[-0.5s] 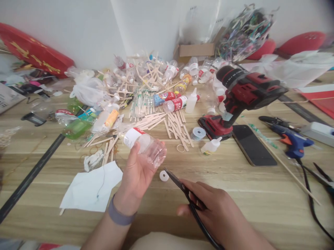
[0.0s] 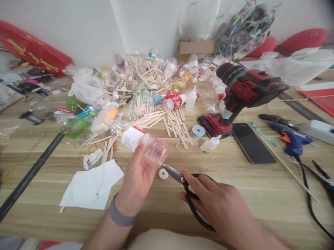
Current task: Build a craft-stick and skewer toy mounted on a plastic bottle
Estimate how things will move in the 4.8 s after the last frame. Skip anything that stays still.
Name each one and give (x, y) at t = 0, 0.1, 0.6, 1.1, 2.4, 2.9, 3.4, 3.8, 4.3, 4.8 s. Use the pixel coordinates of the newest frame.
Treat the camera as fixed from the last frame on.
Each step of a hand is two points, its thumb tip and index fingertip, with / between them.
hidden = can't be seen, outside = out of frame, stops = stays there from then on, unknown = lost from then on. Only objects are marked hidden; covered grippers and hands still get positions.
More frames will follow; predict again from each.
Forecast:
clear plastic bottle with red and white label: (144, 143) (146, 143) (146, 143) (146, 142) (147, 140) (147, 140) (149, 142) (150, 141) (148, 139) (149, 138)
large black scissors: (189, 186) (189, 185) (195, 194) (194, 194) (190, 185) (191, 186) (190, 184) (195, 195) (188, 185) (199, 197)
left hand: (144, 141)/(150, 139) (147, 141)/(152, 139) (153, 144)/(156, 139) (150, 141)/(154, 137) (143, 136)/(156, 135) (145, 136)/(154, 135) (153, 137)/(155, 137) (155, 139)/(157, 137) (151, 137)/(157, 137) (142, 133)/(155, 133)
right hand: (185, 192)/(183, 174) (187, 187)/(184, 172) (185, 186)/(170, 194) (185, 180)/(165, 193) (179, 194)/(181, 172) (184, 192)/(184, 172) (182, 187)/(183, 173) (182, 187)/(174, 187) (177, 185)/(172, 178) (184, 211)/(174, 193)

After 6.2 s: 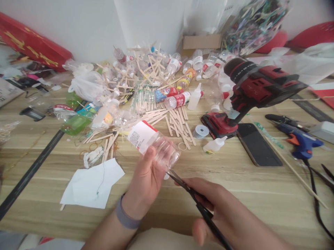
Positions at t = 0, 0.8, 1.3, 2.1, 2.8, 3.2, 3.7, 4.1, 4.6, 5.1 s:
clear plastic bottle with red and white label: (151, 142) (154, 145) (153, 145) (150, 141) (148, 146) (149, 143) (148, 147) (149, 146) (151, 146) (155, 147)
large black scissors: (199, 201) (198, 186) (193, 196) (197, 188) (194, 198) (201, 204) (197, 189) (205, 204) (203, 200) (203, 206)
left hand: (154, 140)/(164, 139) (158, 142)/(161, 144) (157, 143)/(160, 142) (147, 138)/(157, 137) (151, 146)/(157, 143) (147, 141)/(156, 140) (151, 144)/(155, 143) (155, 146)/(157, 142) (152, 145)/(157, 143) (156, 144)/(165, 143)
right hand: (178, 216)/(174, 189) (189, 195)/(185, 170) (173, 219)/(179, 181) (175, 202)/(178, 169) (169, 214)/(173, 181) (207, 202)/(169, 188) (176, 202)/(180, 172) (199, 208)/(172, 189) (188, 211)/(173, 181) (184, 215)/(173, 182)

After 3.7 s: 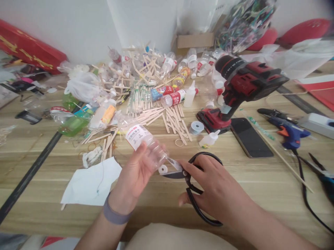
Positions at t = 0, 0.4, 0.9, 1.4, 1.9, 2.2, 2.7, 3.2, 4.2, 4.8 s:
clear plastic bottle with red and white label: (145, 143) (146, 143) (148, 142) (152, 143) (155, 146) (154, 147) (153, 145) (149, 140) (152, 143) (151, 144)
large black scissors: (193, 181) (198, 191) (197, 189) (197, 194) (196, 191) (199, 186) (198, 185) (195, 192) (193, 195) (196, 182)
left hand: (148, 140)/(152, 139) (152, 142)/(153, 139) (149, 141)/(154, 139) (152, 140)/(161, 139) (153, 145)/(166, 146) (153, 146)/(163, 147) (150, 143)/(161, 143) (154, 141)/(159, 137) (155, 141)/(165, 141) (153, 145)/(162, 144)
right hand: (174, 194)/(177, 166) (192, 194)/(169, 181) (183, 197)/(170, 175) (179, 202)/(170, 175) (174, 211)/(180, 176) (179, 203)/(184, 170) (178, 197)/(181, 168) (201, 205)/(172, 177) (175, 224)/(178, 171) (176, 192)/(183, 167)

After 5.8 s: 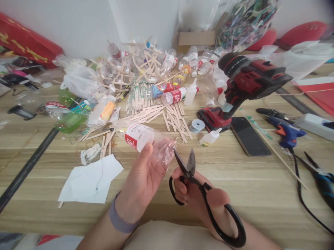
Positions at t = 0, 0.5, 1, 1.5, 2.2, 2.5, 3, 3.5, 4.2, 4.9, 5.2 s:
clear plastic bottle with red and white label: (147, 141) (151, 141) (149, 142) (157, 145) (146, 140) (146, 141) (150, 142) (152, 144) (155, 145) (148, 146) (149, 146)
large black scissors: (197, 187) (195, 186) (199, 174) (203, 171) (200, 190) (200, 188) (201, 190) (203, 188) (209, 189) (193, 170) (191, 171)
left hand: (154, 138)/(162, 138) (154, 140)/(162, 141) (153, 141)/(160, 142) (154, 138)/(167, 144) (145, 136)/(153, 137) (147, 137)/(154, 137) (152, 138)/(158, 140) (155, 139)/(160, 145) (151, 140)/(163, 145) (141, 137)/(156, 138) (143, 137)/(157, 139)
right hand: (226, 197)/(173, 178) (177, 211)/(180, 168) (182, 187)/(185, 160) (188, 180)/(189, 161) (215, 187)/(178, 187) (214, 178)/(178, 187) (194, 190)/(177, 185) (185, 212)/(185, 176) (202, 224)/(183, 185) (178, 173)/(186, 155) (176, 176)/(183, 157)

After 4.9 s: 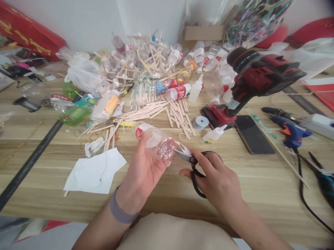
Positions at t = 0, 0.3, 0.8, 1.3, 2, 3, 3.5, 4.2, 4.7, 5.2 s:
clear plastic bottle with red and white label: (153, 140) (154, 140) (149, 138) (148, 141) (153, 141) (159, 142) (157, 137) (153, 134) (148, 132) (149, 135)
large black scissors: (197, 165) (195, 166) (200, 162) (193, 152) (194, 151) (192, 153) (189, 158) (198, 181) (202, 182) (199, 182)
left hand: (146, 131)/(161, 132) (148, 131)/(162, 132) (145, 133)/(160, 133) (160, 139)/(164, 135) (170, 145)/(171, 139) (159, 143)/(167, 137) (160, 135)/(167, 136) (155, 131)/(163, 132) (158, 134)/(156, 130) (155, 132)/(155, 130)
right hand: (182, 167)/(190, 150) (180, 169)/(187, 153) (184, 162)/(185, 154) (180, 149)/(185, 138) (184, 151)/(186, 139) (174, 158)/(183, 139) (176, 161)/(180, 143) (215, 158)/(179, 180) (206, 152)/(185, 173) (214, 156)/(179, 177)

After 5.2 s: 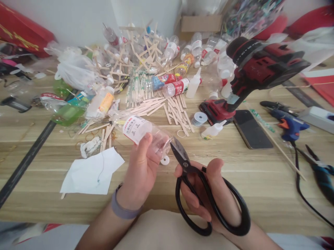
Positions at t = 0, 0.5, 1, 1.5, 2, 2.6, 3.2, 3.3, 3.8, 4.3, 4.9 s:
clear plastic bottle with red and white label: (146, 134) (148, 136) (145, 136) (149, 136) (150, 138) (148, 136) (147, 135) (147, 134) (148, 134) (152, 137) (153, 139)
large black scissors: (199, 182) (206, 183) (201, 186) (207, 188) (206, 183) (201, 185) (200, 180) (199, 180) (198, 180) (199, 183) (200, 166)
left hand: (152, 131)/(152, 128) (151, 131)/(157, 134) (151, 132)/(153, 131) (152, 132)/(157, 134) (154, 135)/(159, 136) (147, 133)/(158, 133) (146, 132)/(159, 132) (147, 131)/(160, 131) (151, 129)/(160, 131) (151, 134)/(161, 134) (152, 135)/(162, 135)
right hand: (215, 154)/(178, 177) (230, 157)/(184, 182) (229, 156)/(181, 180) (232, 187)/(181, 182) (183, 215)/(189, 174) (189, 205)/(182, 176) (231, 158)/(182, 181) (231, 157)/(182, 179) (243, 174)/(179, 179) (226, 218)/(184, 181) (181, 183)/(189, 159)

